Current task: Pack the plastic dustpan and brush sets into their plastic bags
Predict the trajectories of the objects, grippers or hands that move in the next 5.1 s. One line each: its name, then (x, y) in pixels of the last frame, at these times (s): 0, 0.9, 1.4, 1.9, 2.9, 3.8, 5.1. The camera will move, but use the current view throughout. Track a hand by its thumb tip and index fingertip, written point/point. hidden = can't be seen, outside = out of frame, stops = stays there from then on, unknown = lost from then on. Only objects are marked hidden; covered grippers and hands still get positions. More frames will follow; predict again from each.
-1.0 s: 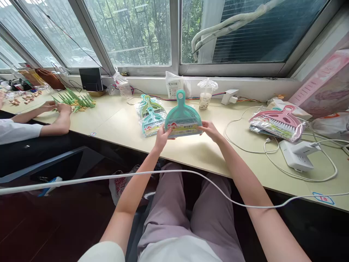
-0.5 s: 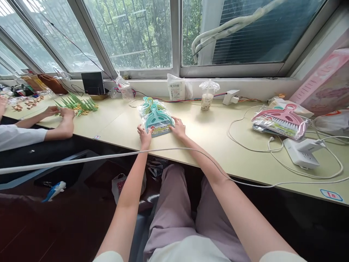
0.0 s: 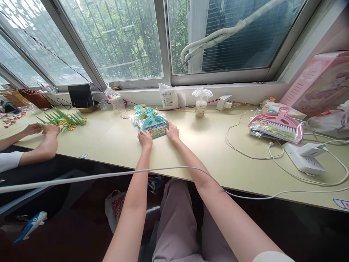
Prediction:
pink dustpan: (279, 122) (279, 122) (279, 122) (279, 122) hidden (194, 117) (198, 119)
pink brush with white bristles: (278, 125) (278, 125) (278, 125) (278, 125) hidden (195, 120) (199, 120)
colorful paper label: (274, 132) (274, 132) (274, 132) (274, 132) hidden (194, 128) (204, 127)
clear plastic bag: (276, 127) (276, 127) (276, 127) (276, 127) hidden (196, 121) hidden
left hand: (147, 132)/(141, 129) (123, 120)/(123, 121) unknown
right hand: (166, 127)/(167, 120) (161, 146)/(154, 135) (161, 134)/(157, 127) (165, 130)/(159, 121) unknown

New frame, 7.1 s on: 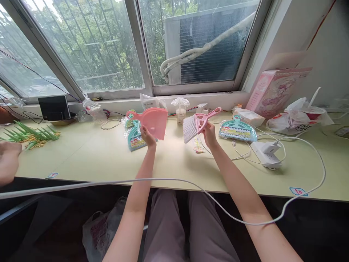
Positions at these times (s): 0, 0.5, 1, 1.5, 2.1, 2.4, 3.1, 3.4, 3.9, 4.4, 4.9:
pink dustpan: (153, 122) (166, 131) (172, 147) (173, 147) (173, 147) (173, 147) (182, 146) (182, 142) (183, 144) (182, 144) (163, 127)
pink brush with white bristles: (197, 124) (203, 127) (198, 143) (200, 143) (201, 143) (200, 143) (181, 140) (181, 140) (183, 142) (182, 144) (165, 129)
left hand: (142, 126)/(148, 124) (157, 125)/(159, 128) (167, 136)/(167, 138) (161, 131)/(163, 132) (168, 136)/(165, 137) (167, 135)/(165, 139) (176, 131)/(180, 133) (176, 132)/(178, 129) (181, 133)/(181, 131) (180, 141)/(181, 136) (159, 127)/(156, 126)
right hand: (200, 121)/(197, 121) (203, 121)/(203, 121) (198, 136)/(200, 137) (207, 135)/(207, 133) (206, 136)/(206, 136) (208, 136)/(208, 136) (186, 130)/(185, 130) (188, 132)/(187, 132) (184, 132)/(183, 132) (188, 128)/(184, 131) (187, 141)/(188, 140)

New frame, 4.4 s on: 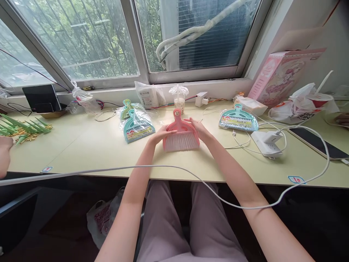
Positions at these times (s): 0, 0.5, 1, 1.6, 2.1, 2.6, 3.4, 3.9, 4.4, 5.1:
pink dustpan: (181, 135) (160, 118) (162, 116) (163, 118) (167, 116) (178, 120) (178, 121) (186, 119) (192, 119) (193, 127)
pink brush with white bristles: (181, 135) (162, 119) (164, 117) (164, 119) (168, 118) (179, 119) (179, 121) (187, 119) (192, 119) (193, 127)
colorful paper label: (196, 138) (196, 138) (171, 146) (178, 148) (177, 141) (187, 122) (186, 125) (192, 123) (199, 120) (201, 125)
clear plastic bag: (137, 119) (137, 119) (137, 119) (137, 119) (137, 119) (137, 119) (137, 119) (144, 122) (164, 131) (163, 126)
left hand: (178, 132)/(179, 127) (156, 118)/(153, 116) (163, 122)/(153, 113) (162, 120)/(154, 114) (166, 121)/(159, 115) (181, 127)/(172, 117) (181, 129)/(172, 116) (156, 129)/(160, 125) (145, 127)/(152, 128) (176, 134)/(169, 129)
right hand: (187, 118)/(183, 121) (185, 132)/(186, 131) (177, 144)/(173, 143) (182, 150)/(176, 145) (178, 141)/(175, 136) (185, 123)/(189, 127) (181, 125)/(184, 123) (188, 124)/(191, 121) (195, 122)/(198, 119) (198, 127)/(200, 124)

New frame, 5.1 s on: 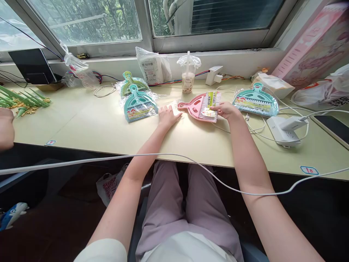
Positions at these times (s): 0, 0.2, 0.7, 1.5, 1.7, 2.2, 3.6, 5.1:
pink dustpan: (200, 107) (199, 108) (197, 108) (188, 102) (185, 106) (188, 102) (196, 90) (192, 92)
pink brush with white bristles: (201, 107) (200, 108) (198, 108) (189, 102) (185, 106) (188, 102) (196, 92) (193, 94)
colorful paper label: (210, 105) (209, 106) (207, 106) (198, 102) (194, 105) (197, 101) (199, 100) (197, 101)
clear plastic bag: (167, 104) (166, 104) (166, 104) (164, 81) (159, 79) (161, 91) (194, 87) (193, 92)
left hand: (181, 114)/(173, 108) (177, 113)/(174, 112) (174, 112)/(171, 112) (168, 100)/(171, 99) (163, 99)/(166, 100) (163, 100)/(165, 103) (191, 104)/(191, 97) (192, 105)/(188, 101)
right hand: (206, 107)/(209, 103) (206, 108)/(209, 103) (204, 110)/(207, 104) (193, 105)/(196, 101) (191, 109)/(193, 103) (193, 104)/(196, 99) (198, 99)/(202, 99) (193, 101)/(198, 100)

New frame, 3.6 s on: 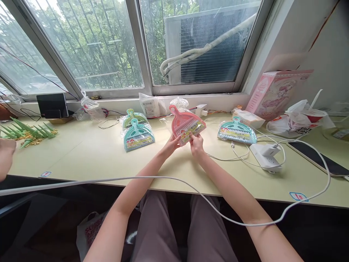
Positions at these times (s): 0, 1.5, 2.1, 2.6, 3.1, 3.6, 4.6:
clear plastic bag: (184, 122) (184, 126) (184, 130) (182, 129) (185, 129) (183, 129) (172, 132)

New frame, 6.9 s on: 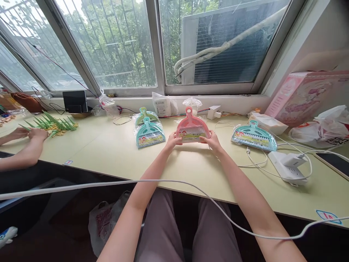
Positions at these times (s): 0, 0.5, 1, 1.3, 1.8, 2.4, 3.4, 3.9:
pink dustpan: (192, 128) (179, 135) (147, 136) (151, 135) stops
pink brush with white bristles: (192, 130) (180, 137) (147, 138) (151, 136) stops
colorful paper label: (193, 135) (181, 144) (150, 143) stops
clear plastic bag: (192, 130) (180, 137) (148, 138) (151, 137) stops
bagged teal dustpan and brush set: (254, 137) (254, 137) (254, 137) (254, 137) (255, 134) (228, 118) (185, 126) (186, 132)
left hand: (184, 138)/(181, 132) (173, 146)/(171, 139) (141, 143)/(134, 143) (146, 139)/(133, 135) (182, 139)/(185, 135) (185, 131)/(189, 134) (176, 130)/(177, 126) (169, 122)/(172, 124)
right hand: (197, 136)/(204, 132) (190, 139)/(187, 138) (191, 137)/(188, 142) (224, 128)/(220, 127) (227, 134)/(231, 129) (224, 126)/(221, 122) (191, 131)/(191, 136) (191, 135)/(194, 134)

